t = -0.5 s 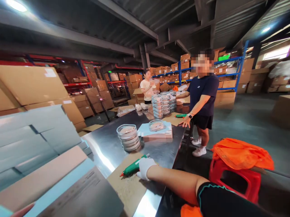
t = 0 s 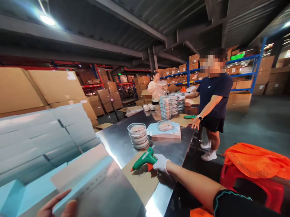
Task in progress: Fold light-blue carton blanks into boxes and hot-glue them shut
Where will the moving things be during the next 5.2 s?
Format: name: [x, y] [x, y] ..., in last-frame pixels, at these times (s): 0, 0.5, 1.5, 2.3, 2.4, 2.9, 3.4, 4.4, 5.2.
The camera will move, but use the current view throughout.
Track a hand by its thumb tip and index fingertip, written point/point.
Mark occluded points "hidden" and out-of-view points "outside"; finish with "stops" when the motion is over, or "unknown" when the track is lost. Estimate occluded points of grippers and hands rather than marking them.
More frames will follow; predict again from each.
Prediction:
green hot glue gun: [145, 159] [137, 163] [135, 153] [138, 159] stops
light-blue carton: hidden [111, 196] [112, 193] [122, 193] [121, 194] [116, 198] [120, 202] [84, 165] [95, 163]
right hand: [154, 167]/[151, 160] [137, 172]/[138, 174] [135, 160]/[137, 162] [125, 157]/[120, 156] [124, 158]/[120, 155] [128, 175]/[119, 173] [126, 187]/[123, 159] [139, 131]/[140, 124] [134, 125]/[134, 125]

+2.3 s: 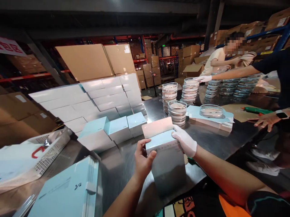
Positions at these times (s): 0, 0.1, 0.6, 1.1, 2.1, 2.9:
light-blue carton: [166, 160] [165, 161] [163, 162] [165, 166] [139, 125] [145, 127]
left hand: [154, 149]/[150, 142] [155, 149]/[151, 142] [155, 153]/[157, 144] [150, 149]/[154, 144] [132, 137]/[124, 133] [142, 136]/[137, 134]
right hand: [170, 132]/[165, 129] [169, 133]/[165, 129] [174, 150]/[166, 144] [170, 157]/[167, 133] [181, 112]/[183, 106] [177, 105]/[177, 105]

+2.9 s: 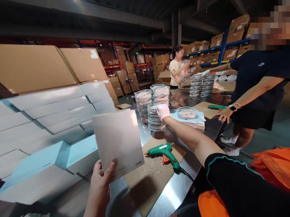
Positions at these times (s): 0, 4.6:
light-blue carton: [119, 143] [137, 177]
left hand: [113, 158]/[109, 154] [120, 173]/[119, 163]

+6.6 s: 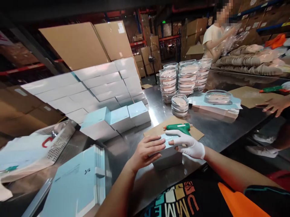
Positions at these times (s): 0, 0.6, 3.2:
light-blue carton: [168, 152] [169, 130] [115, 111]
light-blue carton: [73, 184] [73, 184] [180, 129]
left hand: [161, 155]/[166, 146] [159, 148]/[152, 135] [164, 131]/[140, 115]
right hand: [176, 149]/[169, 144] [181, 118]/[180, 113] [182, 137]/[166, 123]

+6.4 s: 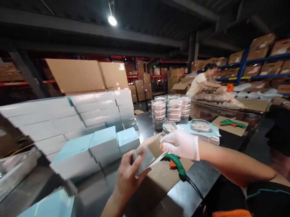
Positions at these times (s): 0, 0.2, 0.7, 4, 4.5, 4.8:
green hot glue gun: [175, 162] [175, 162] [175, 162] [174, 143] hidden hidden
light-blue carton: [149, 156] [138, 153] [143, 155] [150, 169] [156, 173] [157, 175]
left hand: [148, 165]/[145, 150] [134, 159]/[129, 150] [142, 163]/[135, 157] [140, 159]/[135, 152] [144, 163]/[142, 155] [145, 165]/[138, 156]
right hand: [158, 144]/[166, 150] [213, 42]/[194, 62] unknown

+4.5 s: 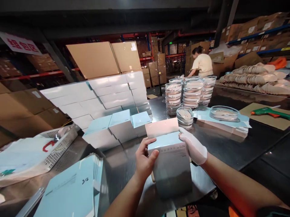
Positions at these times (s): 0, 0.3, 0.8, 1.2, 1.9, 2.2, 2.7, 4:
light-blue carton: [169, 160] [170, 162] [169, 161] [169, 167] [174, 110] [171, 117] [158, 141] [165, 155]
clear round plastic case: [185, 113] [185, 113] [185, 113] [185, 113] [191, 113] [194, 113] [196, 121] [164, 145]
left hand: [157, 149]/[155, 140] [157, 151]/[151, 141] [160, 156]/[163, 148] [158, 158]/[160, 140] [168, 126]/[170, 122] [163, 128]/[166, 126] [152, 158]/[136, 143] [160, 169]/[151, 152]
right hand: [177, 132]/[171, 129] [178, 149]/[173, 133] [182, 152]/[173, 148] [173, 142]/[171, 121] [185, 118]/[184, 119] [199, 112]/[199, 115] [214, 111]/[214, 117] [178, 160]/[178, 138]

